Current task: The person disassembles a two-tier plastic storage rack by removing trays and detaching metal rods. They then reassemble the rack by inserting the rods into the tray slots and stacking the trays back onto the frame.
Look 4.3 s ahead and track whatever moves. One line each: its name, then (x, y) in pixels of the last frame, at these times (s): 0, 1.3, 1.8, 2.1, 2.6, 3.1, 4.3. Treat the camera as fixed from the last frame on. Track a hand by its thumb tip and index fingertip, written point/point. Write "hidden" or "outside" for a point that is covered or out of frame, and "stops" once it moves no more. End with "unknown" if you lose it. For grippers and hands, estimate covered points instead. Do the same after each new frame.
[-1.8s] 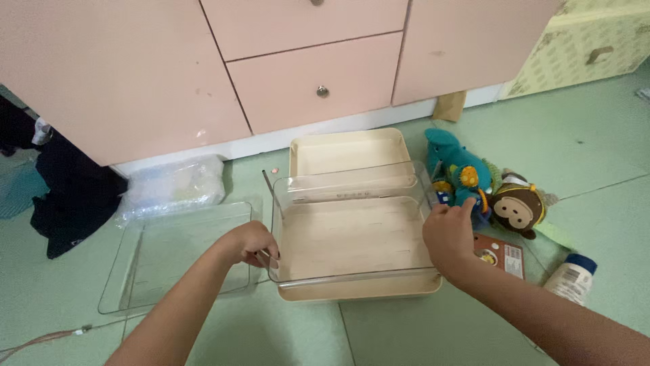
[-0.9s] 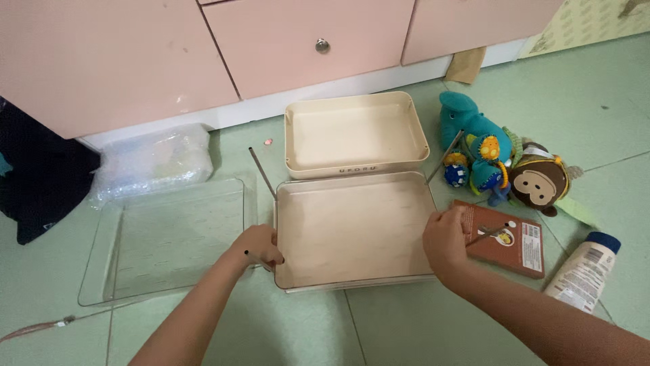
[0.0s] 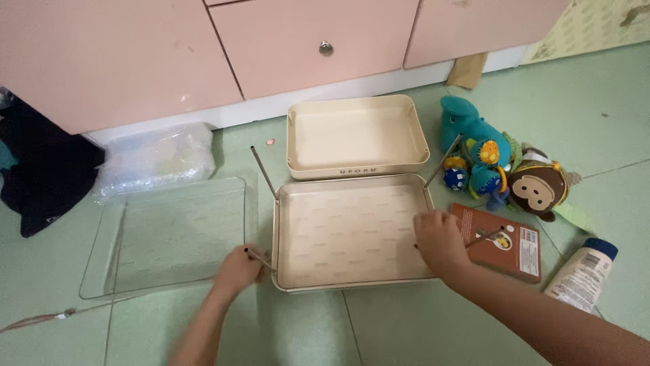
left hand: (266, 258)/(261, 271) (356, 285)/(321, 247) (271, 212)/(260, 197) (248, 250)/(241, 246) (243, 253)/(242, 249) (261, 258)/(265, 251) (278, 274)/(263, 261)
right hand: (429, 240)/(428, 217) (389, 272)/(390, 241) (464, 168)/(454, 153) (484, 220)/(471, 214) (487, 234)/(476, 228) (434, 223)/(436, 220) (429, 225)/(428, 205)

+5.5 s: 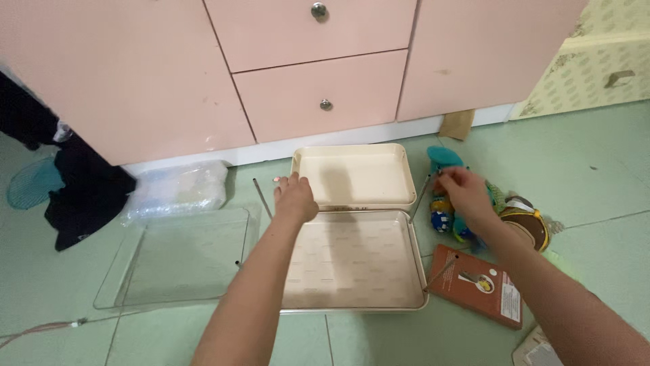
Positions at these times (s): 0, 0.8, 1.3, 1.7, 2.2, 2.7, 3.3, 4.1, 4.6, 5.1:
clear plastic insert tray: (351, 260) (351, 260) (351, 260) (351, 260) (351, 260) (351, 260) (351, 260) (351, 260) (348, 271) (345, 272)
beige tray with four metal rods: (351, 263) (351, 263) (351, 263) (351, 263) (351, 263) (351, 263) (351, 263) (351, 263) (348, 278) (344, 278)
beige UFORU tray: (354, 177) (351, 173) (352, 178) (351, 180) (349, 183) (341, 168) (340, 141) (360, 153) (360, 153) (350, 172)
left hand: (308, 204)/(303, 185) (317, 217)/(316, 208) (317, 217)/(318, 216) (314, 224)/(316, 220) (307, 214)/(312, 211) (294, 188)/(295, 181) (255, 197)/(269, 178) (271, 299)/(271, 289) (268, 293)/(275, 300) (275, 291)/(284, 291)
right hand: (440, 176)/(436, 176) (362, 212)/(361, 197) (375, 219)/(372, 210) (376, 216)/(371, 213) (373, 207)/(373, 205) (371, 189)/(370, 179) (382, 195)/(387, 177) (403, 223)/(409, 213) (419, 207)/(422, 185) (403, 227)/(406, 212)

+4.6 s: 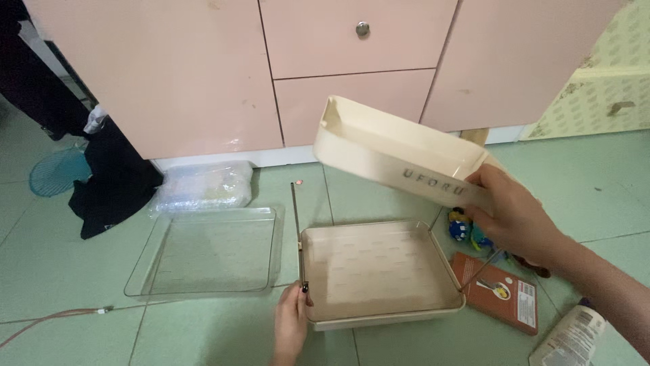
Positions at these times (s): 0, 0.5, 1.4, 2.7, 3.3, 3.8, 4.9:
clear plastic insert tray: (378, 270) (379, 270) (377, 284) stops
beige UFORU tray: (408, 157) (394, 173) (412, 181) (411, 191) (391, 194) (387, 199) (389, 204)
left hand: (302, 286)/(306, 293) (308, 285)/(316, 286) (314, 269)/(316, 262) (283, 240)/(305, 238) (303, 238)/(315, 238) (296, 238)/(307, 240) (303, 240)/(314, 237)
right hand: (466, 208)/(470, 188) (446, 227)/(450, 214) (459, 252)/(470, 244) (462, 266)/(472, 262) (469, 267)/(477, 260) (459, 266)/(462, 244) (501, 246)/(509, 229)

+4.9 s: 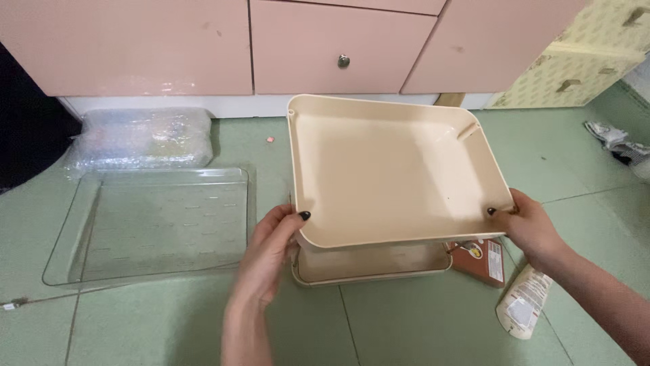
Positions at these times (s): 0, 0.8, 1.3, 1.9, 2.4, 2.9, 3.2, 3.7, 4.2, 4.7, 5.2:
clear plastic insert tray: (372, 260) (372, 260) (372, 260) (372, 260) (372, 260) (380, 271) (385, 277) (394, 278) (391, 273) (382, 270) (341, 267)
beige tray with four metal rods: (372, 264) (372, 264) (372, 264) (372, 264) (372, 264) (381, 279) (387, 286) (396, 289) (393, 284) (382, 281) (336, 271)
beige UFORU tray: (391, 171) (391, 169) (389, 178) (398, 180) (391, 173) (397, 188) (401, 190) (408, 163) (415, 143) (420, 122) (449, 146)
left hand: (302, 214)/(307, 209) (311, 175)/(304, 187) (304, 178)/(300, 180) (302, 174)/(286, 169) (307, 249)/(312, 226) (311, 230)/(321, 238) (309, 225)/(322, 245) (307, 196)/(322, 215) (309, 186)/(319, 205) (315, 144)/(311, 156) (322, 129)/(309, 133)
right hand: (492, 215)/(496, 198) (485, 213)/(487, 197) (494, 200)/(492, 195) (518, 197)/(503, 193) (513, 202)/(501, 199) (523, 193)/(510, 193) (528, 184)/(516, 184) (516, 154)/(502, 158) (533, 137)/(516, 143) (531, 135)/(517, 136) (565, 183)/(535, 186)

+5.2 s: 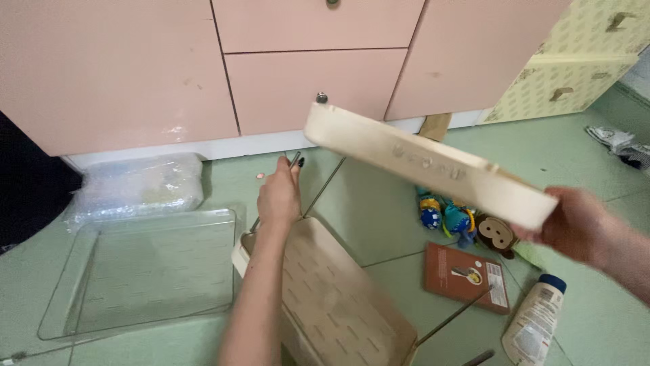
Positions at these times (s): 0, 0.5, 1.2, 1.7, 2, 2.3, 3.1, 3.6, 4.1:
clear plastic insert tray: (330, 300) (328, 290) (334, 303) (334, 297) (330, 293) (306, 272) (292, 241) (301, 229) (320, 224)
beige tray with four metal rods: (325, 304) (328, 294) (334, 306) (334, 302) (328, 298) (297, 278) (283, 239) (291, 227) (302, 226)
beige UFORU tray: (427, 167) (409, 199) (393, 208) (403, 205) (410, 199) (411, 195) (395, 207) (397, 191) (413, 190)
left hand: (296, 166)/(287, 170) (272, 178)/(270, 179) (280, 294)/(262, 288) (281, 299)/(278, 300) (275, 282)/(264, 285) (269, 248)/(242, 247) (280, 199)/(250, 187) (298, 185)/(263, 180) (417, 275)/(402, 253)
right hand: (545, 193)/(519, 199) (508, 265)/(487, 265) (499, 280)/(522, 241) (508, 269)/(501, 248) (517, 253)/(505, 247) (511, 236)/(474, 242) (455, 261)/(428, 263) (443, 240)/(426, 244) (442, 257)/(433, 261)

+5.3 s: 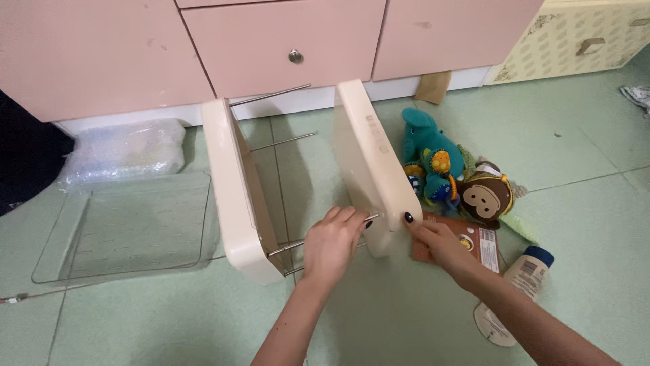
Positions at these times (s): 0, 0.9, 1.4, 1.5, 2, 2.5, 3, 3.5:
left hand: (363, 228)/(363, 221) (363, 227)/(363, 222) (364, 228)/(365, 220) (363, 230)/(363, 224) (358, 233)/(363, 224) (357, 240)/(362, 231) (358, 240)/(362, 234) (361, 238)/(360, 236)
right hand: (410, 221)/(410, 238) (413, 217)/(398, 214) (414, 219)/(402, 215) (416, 220)/(402, 217) (413, 224)/(399, 220) (401, 224)/(387, 221) (402, 220)/(388, 219) (397, 216)/(384, 216)

